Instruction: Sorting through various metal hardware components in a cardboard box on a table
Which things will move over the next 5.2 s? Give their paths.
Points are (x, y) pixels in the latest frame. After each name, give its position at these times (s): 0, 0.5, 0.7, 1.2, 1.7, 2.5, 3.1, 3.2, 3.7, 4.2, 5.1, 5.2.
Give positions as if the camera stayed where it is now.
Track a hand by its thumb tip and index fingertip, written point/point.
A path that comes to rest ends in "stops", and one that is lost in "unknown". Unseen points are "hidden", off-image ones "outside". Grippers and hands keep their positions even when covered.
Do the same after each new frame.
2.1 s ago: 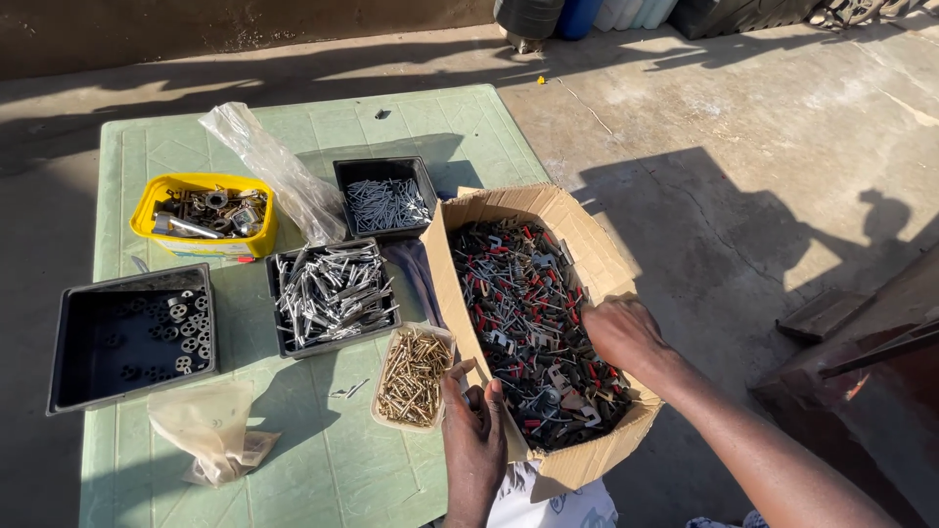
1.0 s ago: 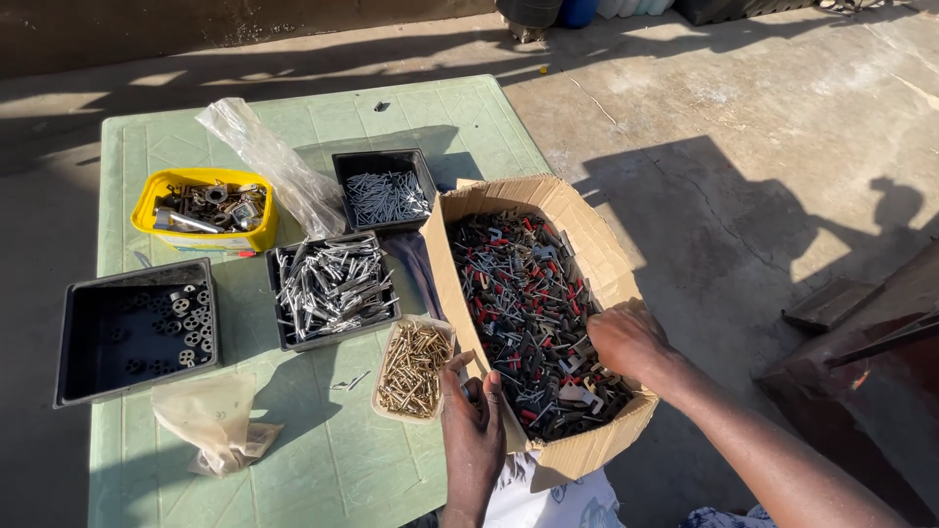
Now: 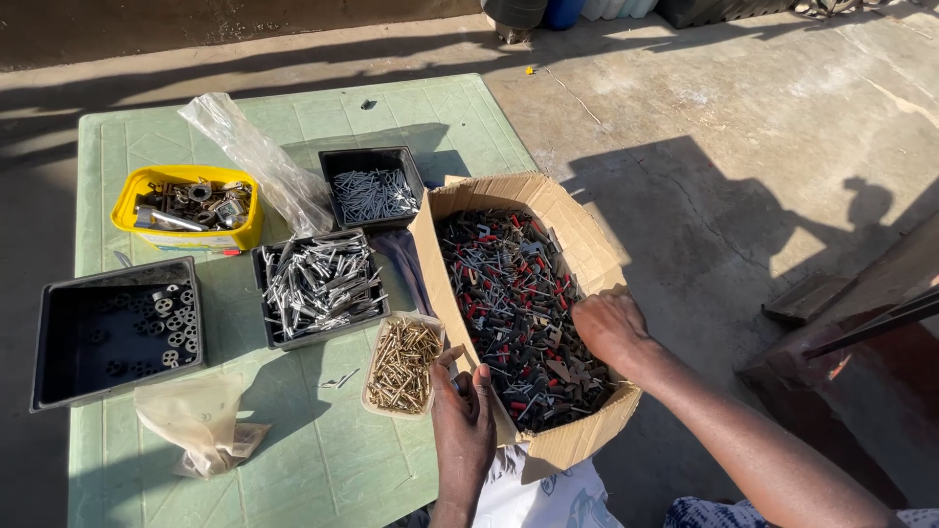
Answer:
handful of brass screws: (462, 386) (461, 387) (461, 388) (463, 387) (465, 386) (463, 386) (465, 387) (465, 386) (462, 385) (492, 370) (507, 391) (506, 393)
left hand: (481, 366)/(468, 356) (478, 371)/(467, 358) (477, 369)/(467, 358) (481, 369)/(468, 356) (479, 367)/(469, 356) (480, 367)/(468, 356) (481, 367)/(469, 356) (483, 367)/(469, 356) (481, 368)/(465, 354) (455, 332)/(504, 332) (500, 350)/(515, 380) (499, 351)/(514, 381)
right hand: (605, 315)/(597, 335) (582, 316)/(576, 328) (592, 324)/(592, 330) (558, 286)/(550, 264) (581, 336)/(563, 314) (559, 321)/(559, 320) (532, 298)/(527, 292) (522, 294)/(517, 284) (524, 294)/(511, 290) (527, 309)/(519, 311) (543, 351)/(590, 328) (585, 310)/(594, 313)

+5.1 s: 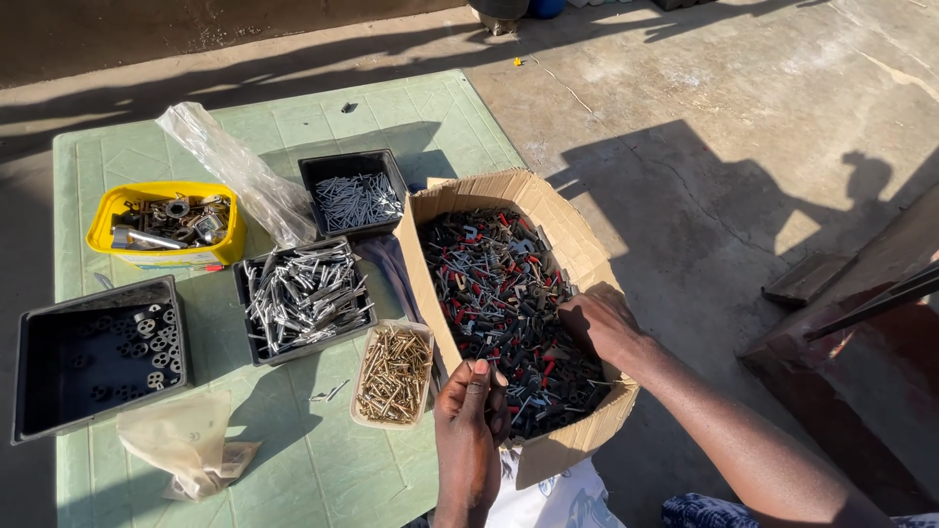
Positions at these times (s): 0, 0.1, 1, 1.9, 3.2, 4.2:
left hand: (483, 360)/(500, 390) (482, 360)/(499, 390) (482, 363)/(499, 393) (481, 363)/(498, 395) (513, 357)/(526, 400) (487, 361)/(501, 396)
right hand: (536, 351)/(582, 326) (577, 307)/(585, 310) (570, 319)/(578, 327) (568, 316)/(569, 324) (565, 313)/(577, 310) (594, 306)/(579, 308)

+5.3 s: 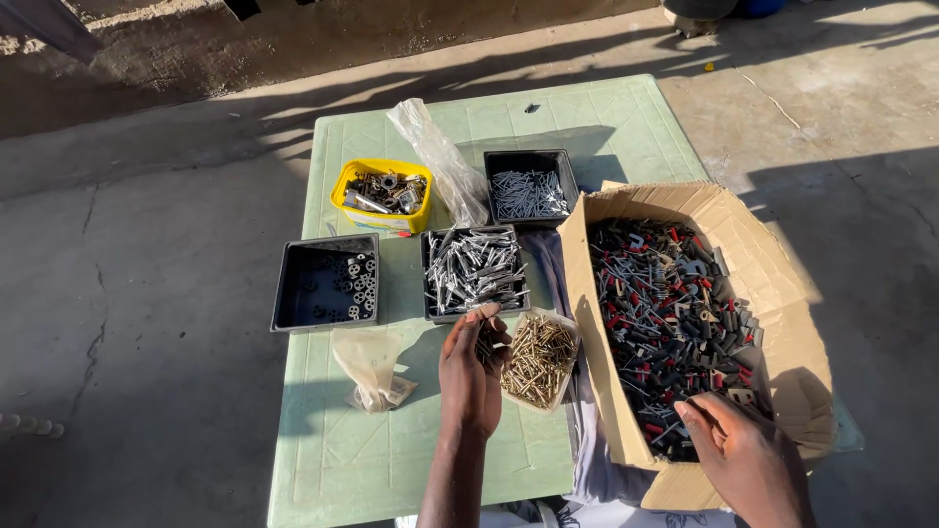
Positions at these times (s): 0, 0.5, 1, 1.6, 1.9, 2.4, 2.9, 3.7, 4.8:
handful of brass screws: (487, 342) (521, 319) hidden hidden hidden hidden hidden hidden hidden
left hand: (474, 315)/(496, 308) (499, 276)/(542, 283) (510, 290)/(551, 281) (561, 360)/(553, 317) (490, 411)/(476, 369) (494, 412)/(469, 373) (510, 420)/(481, 388) (512, 426)/(480, 391) (495, 427)/(463, 392)
right hand: (683, 415)/(690, 417) (678, 407)/(704, 437) (682, 407)/(706, 435) (747, 412)/(726, 396) (821, 383)/(801, 373) (726, 388)/(721, 375) (759, 353)/(745, 347) (707, 409)/(697, 367) (746, 368)/(738, 350)

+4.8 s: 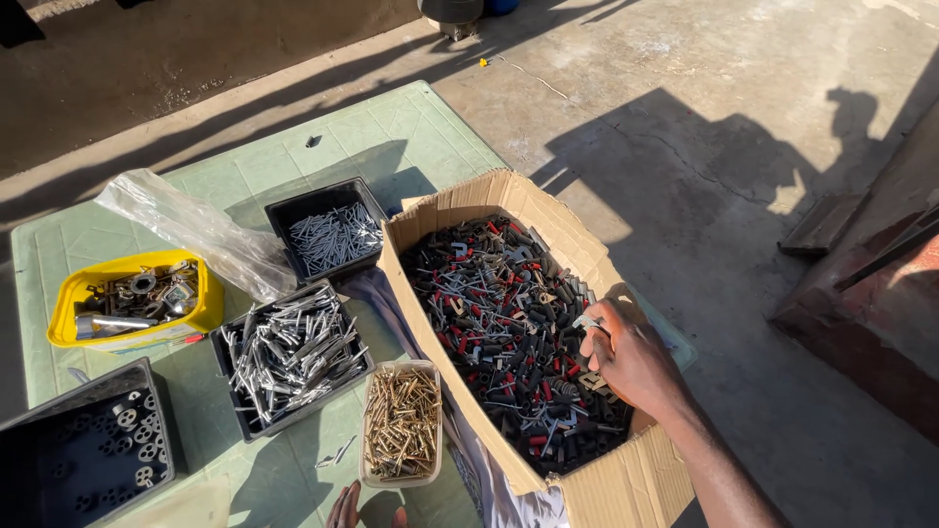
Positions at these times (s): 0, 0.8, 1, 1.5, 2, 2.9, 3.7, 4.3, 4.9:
small bunch of metal screws: (590, 321) (536, 271) (543, 274) (564, 283) hidden hidden hidden (606, 359) (582, 326)
right hand: (595, 333)/(583, 318) (527, 279)/(560, 284) (527, 274)/(536, 268) (574, 288)/(566, 286) (596, 273)/(599, 298) (631, 315)/(629, 326) (583, 324)/(577, 329) (629, 325)/(620, 330) (622, 296)/(621, 314)

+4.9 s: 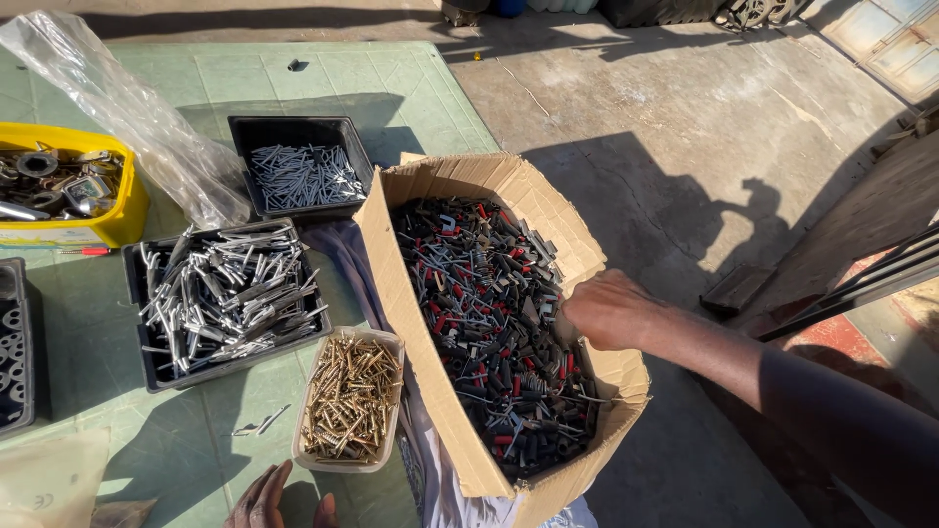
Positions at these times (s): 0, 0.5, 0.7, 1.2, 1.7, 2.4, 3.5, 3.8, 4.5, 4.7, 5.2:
small bunch of metal screws: (568, 335) (554, 303) (555, 305) (557, 307) (558, 310) hidden hidden hidden hidden hidden hidden
left hand: (330, 493)/(285, 461) (331, 495)/(288, 462) (327, 495)/(283, 462) (330, 489)/(286, 456) (333, 489)/(290, 459) (324, 491)/(292, 457) (306, 499)/(287, 468) (302, 503)/(287, 472) (289, 520)/(285, 482) (293, 510)/(289, 472) outside/(289, 491)
right hand: (606, 313)/(603, 330) (542, 312)/(548, 315) (545, 294)/(531, 292) (566, 292)/(567, 318) (559, 318)/(562, 319) (559, 321)/(566, 339) (563, 323)/(550, 317) (569, 327)/(558, 338) (574, 331)/(564, 336) (572, 329)/(561, 344) (560, 328)/(557, 345)

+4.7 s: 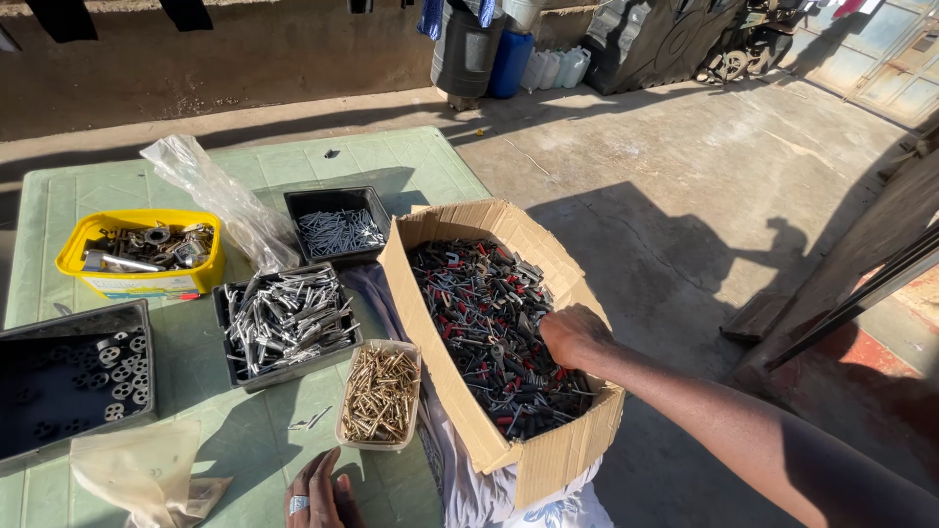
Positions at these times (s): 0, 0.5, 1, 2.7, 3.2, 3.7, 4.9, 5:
small bunch of metal screws: hidden hidden hidden (550, 293) (567, 363) hidden hidden (583, 375)
left hand: (338, 476)/(335, 448) (334, 484)/(336, 454) (386, 446)/(396, 407) unknown
right hand: (565, 340)/(556, 352) (556, 342)/(553, 354) (525, 373)/(517, 368) (543, 271)/(541, 271) (567, 366)/(571, 367) (542, 339)/(534, 331) (560, 353)/(559, 359) (578, 378)/(585, 380)

